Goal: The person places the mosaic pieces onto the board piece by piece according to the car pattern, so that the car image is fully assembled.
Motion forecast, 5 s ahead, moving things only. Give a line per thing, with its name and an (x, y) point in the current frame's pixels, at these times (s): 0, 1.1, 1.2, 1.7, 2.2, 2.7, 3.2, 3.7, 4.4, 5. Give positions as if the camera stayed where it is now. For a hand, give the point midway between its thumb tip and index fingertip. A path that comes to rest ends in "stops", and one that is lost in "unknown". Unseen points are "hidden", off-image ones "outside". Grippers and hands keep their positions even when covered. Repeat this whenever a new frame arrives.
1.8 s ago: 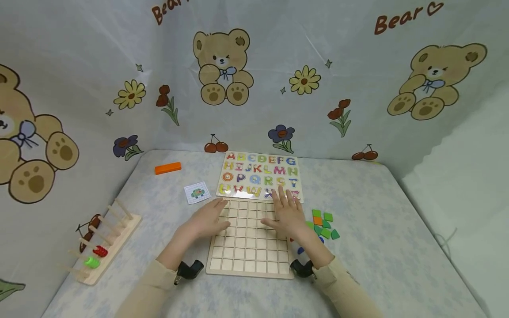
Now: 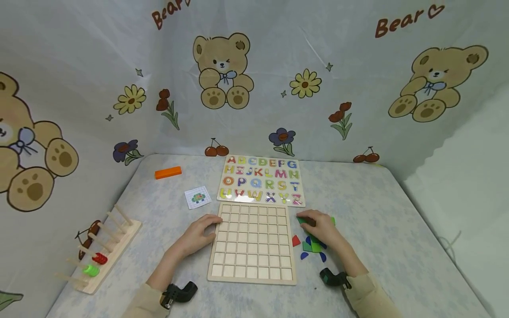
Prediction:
dark green quarter-circle tile: (301, 220) (280, 214) (275, 216) (266, 221) (261, 227) stops
right hand: (302, 221) (282, 215) (277, 217) (267, 221) (261, 228) (261, 230) (261, 230) (269, 223) (330, 210) (338, 216)

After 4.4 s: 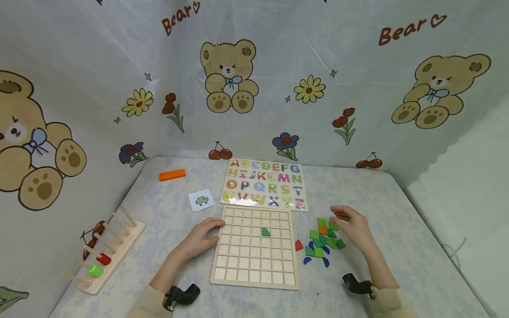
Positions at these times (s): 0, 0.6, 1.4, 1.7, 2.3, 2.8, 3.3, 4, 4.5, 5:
light green square tile: (333, 225) (333, 225) (335, 223) (333, 218) (305, 215) (276, 220) (258, 223) (257, 227) (257, 229) (257, 231)
right hand: (333, 214) (341, 220) (341, 223) (338, 218) (309, 216) (279, 221) (262, 224) (259, 228) (259, 230) (258, 233)

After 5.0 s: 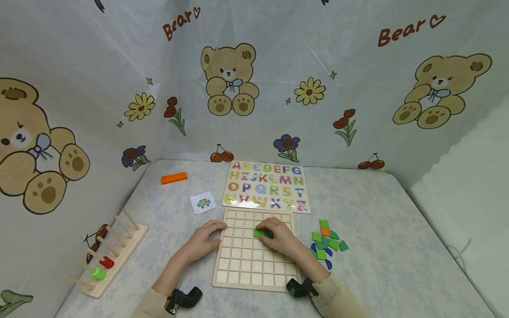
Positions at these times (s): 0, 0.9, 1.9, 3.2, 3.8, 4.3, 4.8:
dark green quarter-circle tile: (344, 246) (344, 246) (344, 246) (344, 246) (343, 247) (344, 243) (331, 229)
right hand: (260, 235) (261, 228) (329, 223) (347, 243) (348, 246) (351, 242) (337, 229)

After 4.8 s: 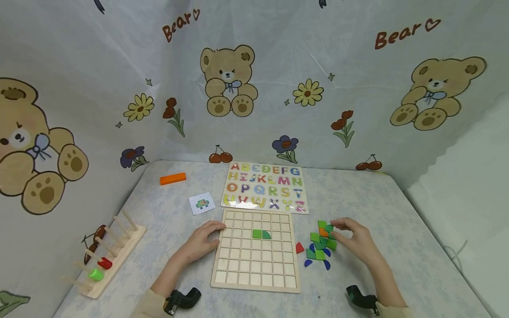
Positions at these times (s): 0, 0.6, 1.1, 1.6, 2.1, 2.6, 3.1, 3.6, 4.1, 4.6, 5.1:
dark green quarter-circle tile: (329, 229) (289, 221) (271, 220) (256, 222) (248, 228) (247, 232) stops
right hand: (335, 230) (295, 222) (277, 221) (261, 223) (252, 229) (251, 232) (250, 234) (250, 234) (251, 233) (264, 220) (321, 221)

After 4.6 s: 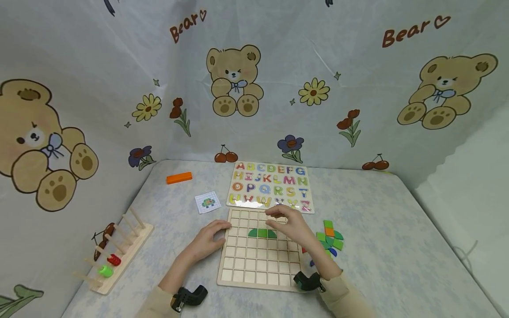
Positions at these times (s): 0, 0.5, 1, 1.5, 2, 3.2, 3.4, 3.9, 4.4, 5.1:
dark green quarter-circle tile: (338, 235) (338, 235) (338, 235) (338, 235) (338, 235) (341, 232) (342, 233) (341, 234) (333, 227) (284, 227)
right hand: (270, 219) (327, 221) (346, 231) (341, 235) (341, 233) (344, 234) (347, 235) (347, 235) (338, 229) (289, 230)

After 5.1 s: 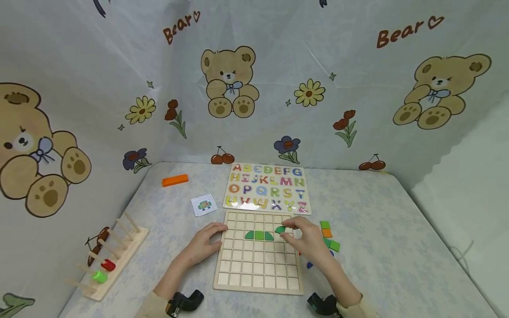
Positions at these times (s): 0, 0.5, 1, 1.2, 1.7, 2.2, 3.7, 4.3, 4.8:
dark green quarter-circle tile: (280, 230) (249, 235) (238, 239) (237, 242) stops
right hand: (285, 232) (252, 237) (241, 241) (240, 243) (241, 245) (240, 246) (241, 244) (239, 243) (263, 236)

